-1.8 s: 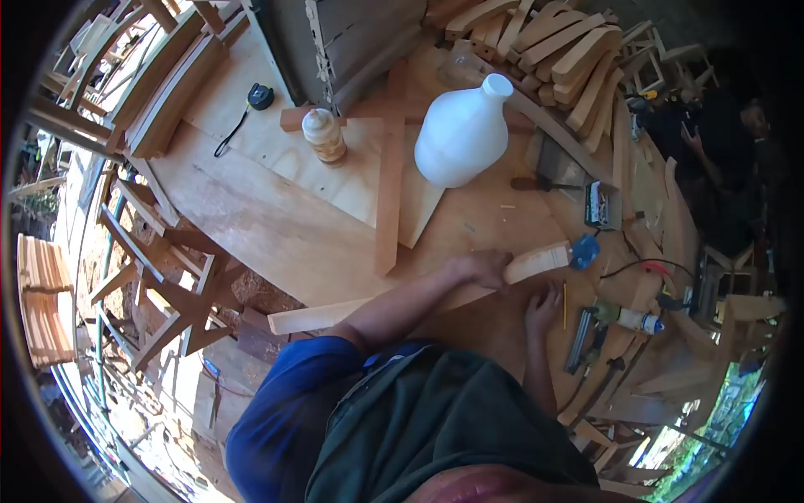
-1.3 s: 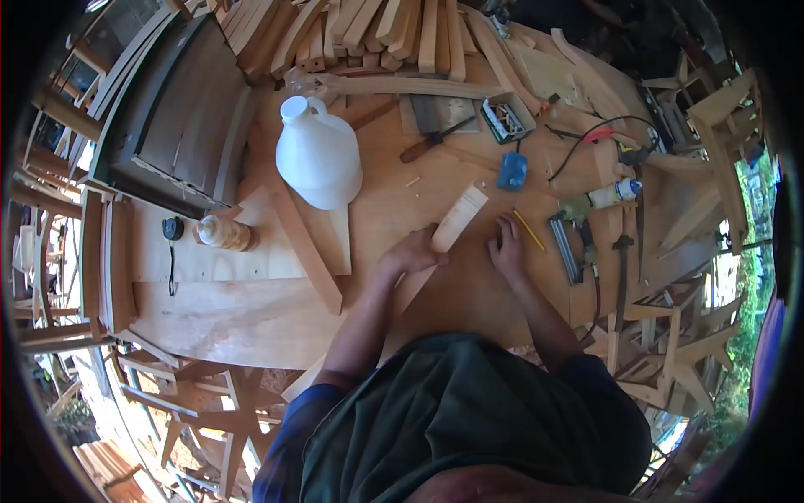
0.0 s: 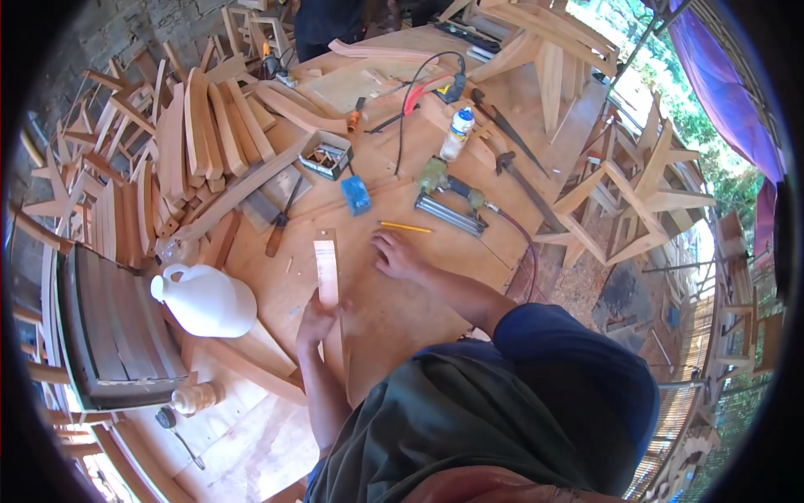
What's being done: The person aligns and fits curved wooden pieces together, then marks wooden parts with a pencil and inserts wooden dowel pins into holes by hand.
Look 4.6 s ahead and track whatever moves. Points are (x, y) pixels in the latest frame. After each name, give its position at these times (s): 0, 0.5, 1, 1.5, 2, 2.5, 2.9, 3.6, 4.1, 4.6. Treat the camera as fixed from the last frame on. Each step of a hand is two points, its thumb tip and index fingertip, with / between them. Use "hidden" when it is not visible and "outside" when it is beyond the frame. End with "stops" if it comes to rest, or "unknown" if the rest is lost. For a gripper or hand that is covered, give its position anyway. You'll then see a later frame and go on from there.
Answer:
right hand: (378, 260)/(375, 242) (346, 247)/(341, 220) (330, 262)/(320, 230) (333, 258)/(325, 229) stops

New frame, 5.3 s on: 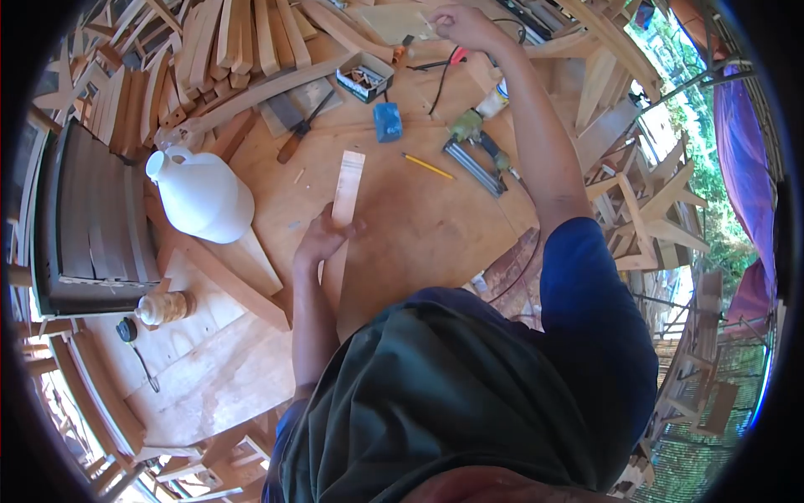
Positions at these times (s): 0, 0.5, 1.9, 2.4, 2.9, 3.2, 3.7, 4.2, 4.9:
yellow pencil: (428, 166) (428, 166) (428, 166) (428, 166) (418, 162) (422, 160) (402, 190) (367, 218) (376, 208)
small wooden dowel pin: hidden hidden (366, 137) (340, 190) (338, 194) (341, 204) stops
left hand: (361, 225)/(341, 207) (363, 226)/(339, 204) (363, 222)/(336, 197) (345, 206)/(334, 188) (331, 202)/(330, 194) (335, 209)/(335, 198) (330, 211)/(331, 204) (324, 211)/(327, 201) (330, 208)/(330, 201)
right hand: (435, 30)/(432, 23) (349, 159)/(343, 145) (372, 134)/(367, 123) (350, 189)/(346, 178) (424, 169)/(425, 158) (429, 167)/(432, 161) (384, 188)/(387, 178) (342, 213)/(349, 209) (350, 205)/(355, 198)

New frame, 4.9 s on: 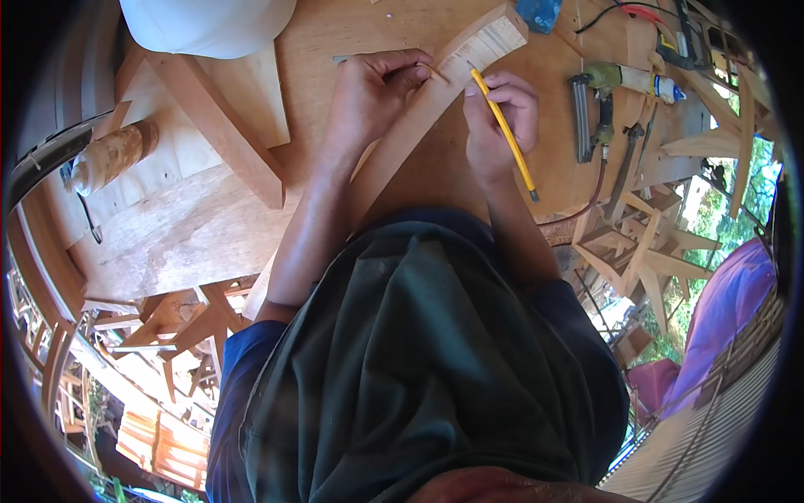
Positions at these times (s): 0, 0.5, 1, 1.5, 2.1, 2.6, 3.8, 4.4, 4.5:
curved wooden piece with pencil marks: (381, 166) (381, 166) (381, 166) (381, 166) (381, 166) (381, 166) (391, 150) (385, 156) (385, 159)
yellow pencil: (505, 130) (506, 124) (500, 118) (500, 120) (510, 120) (533, 116) outside (646, 10) (585, 24)
small wooden dowel pin: (437, 73) (436, 71) (433, 70) (433, 71) (437, 73) (445, 69) outside outside (549, 23)
left hand: (422, 72)/(426, 61) (419, 71)/(425, 62) (419, 71)/(424, 61) (418, 70)/(424, 60) (420, 70)/(425, 59) (433, 68)/(438, 54) (456, 106)/(437, 37) (452, 103)/(433, 43) (453, 102)/(434, 43)
right hand: (461, 91)/(483, 92) (450, 92)/(464, 88) (445, 92)/(456, 87) (446, 93)/(455, 88) (461, 84)/(474, 80) (496, 78)/(475, 70) outside (619, 6)/outside (573, 27)/(573, 12)

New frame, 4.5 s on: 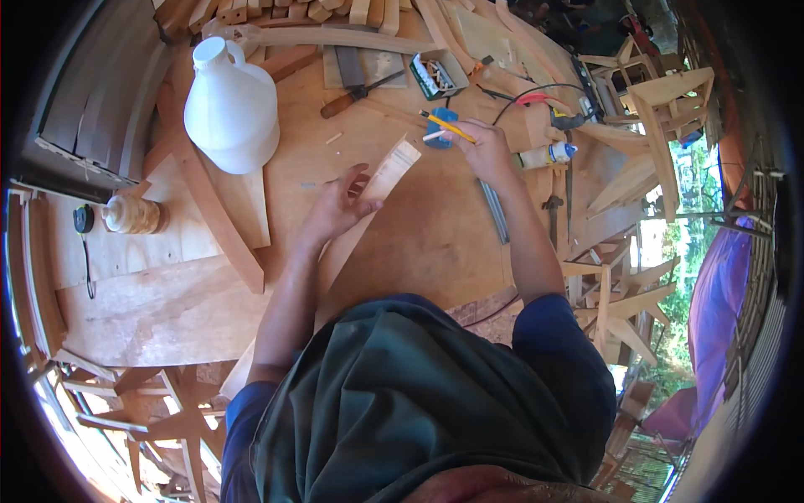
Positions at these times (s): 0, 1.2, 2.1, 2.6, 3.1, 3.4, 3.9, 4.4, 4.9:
curved wooden piece with pencil marks: (339, 251) (338, 259) (333, 270) (316, 258) (271, 207) (270, 220) stops
yellow pencil: (450, 127) (426, 135) (484, 115) (507, 187) (484, 210) (382, 225) (363, 225) (388, 227) (385, 226)
small wooden dowel pin: (433, 136) hidden (450, 125) (479, 190) (456, 217) (367, 246) (356, 245) (374, 235) (374, 234)
left hand: (380, 205)/(366, 168) (379, 203)/(366, 168) (379, 205)/(366, 168) (361, 238)/(356, 174) (312, 199)/(324, 151) (322, 219)/(318, 189) (339, 281)/(325, 256) (357, 266)/(345, 243) (354, 267)/(345, 240)
right hand: (448, 132)/(448, 122) (421, 140)/(418, 134) (461, 122)/(459, 118) (491, 187)/(482, 189) (470, 215)/(462, 214) (381, 236)/(377, 236) (359, 238)/(358, 237) (381, 236)/(377, 231) (380, 234)/(376, 231)

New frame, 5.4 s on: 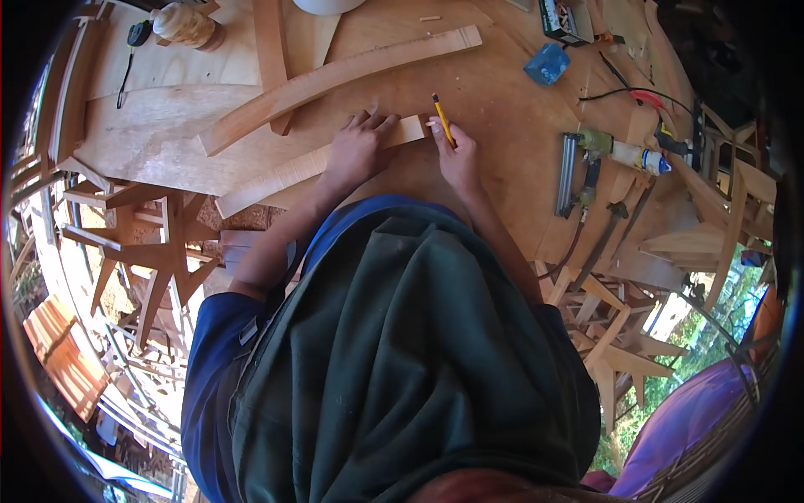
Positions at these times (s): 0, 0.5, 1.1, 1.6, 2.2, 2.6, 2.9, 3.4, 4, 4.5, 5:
yellow pencil: (445, 122) (454, 121) (481, 145) (478, 134) (527, 136) (593, 114) (723, 95) hidden hidden hidden hidden
small wooden dowel pin: (428, 123) (433, 125) (455, 145) (449, 134) (530, 113) (573, 105) (700, 74) hidden hidden hidden hidden
left hand: (392, 147)/(395, 115) (400, 152)/(391, 117) (450, 152)/(453, 145) (444, 139)/(446, 128) (421, 147)/(436, 119) (422, 146)/(431, 116) (420, 143)/(429, 117) (423, 146)/(429, 121) stops
right hand: (436, 125)/(433, 122) (445, 125)/(442, 121) (470, 146)/(463, 132) (455, 142)/(447, 134) (514, 135)/(513, 137) (582, 111)/(579, 105) (710, 78)/(708, 73) unknown

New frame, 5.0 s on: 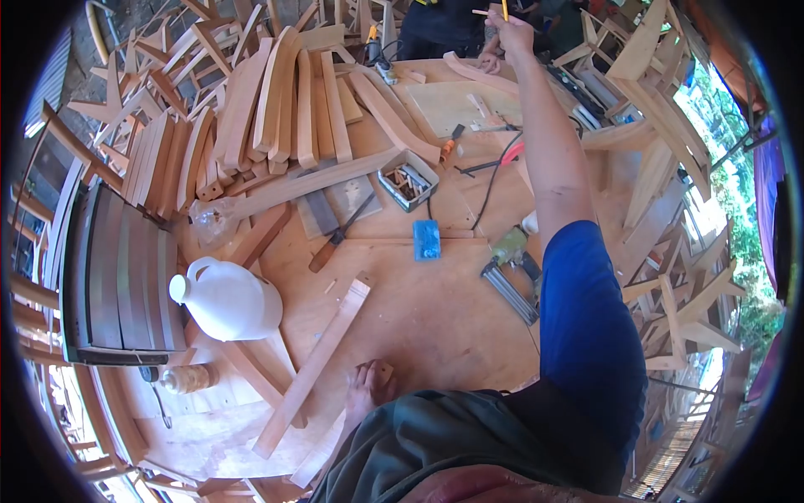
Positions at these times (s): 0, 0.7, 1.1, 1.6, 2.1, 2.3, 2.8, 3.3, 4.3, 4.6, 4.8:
yellow pencil: (505, 10) (528, 29) (536, 41) (539, 50) (542, 57) (502, 92) (446, 294) (450, 303) stops
small wooden dowel pin: (480, 13) (507, 32) (516, 41) (519, 49) hidden hidden hidden hidden hidden hidden hidden
left hand: (394, 382)/(380, 364) (394, 381)/(381, 363) (394, 381)/(379, 363) (394, 379)/(379, 362) (393, 380)/(376, 361) (392, 382)/(375, 362) outside unknown
right hand: (489, 11)/(489, 18) (513, 31)/(512, 38) (518, 41)/(520, 49) (522, 48)/(522, 57) (524, 50)/(522, 59) (500, 93)/(495, 96) (454, 299)/(454, 291) (455, 310)/(455, 301) (459, 311)/(460, 300) stops

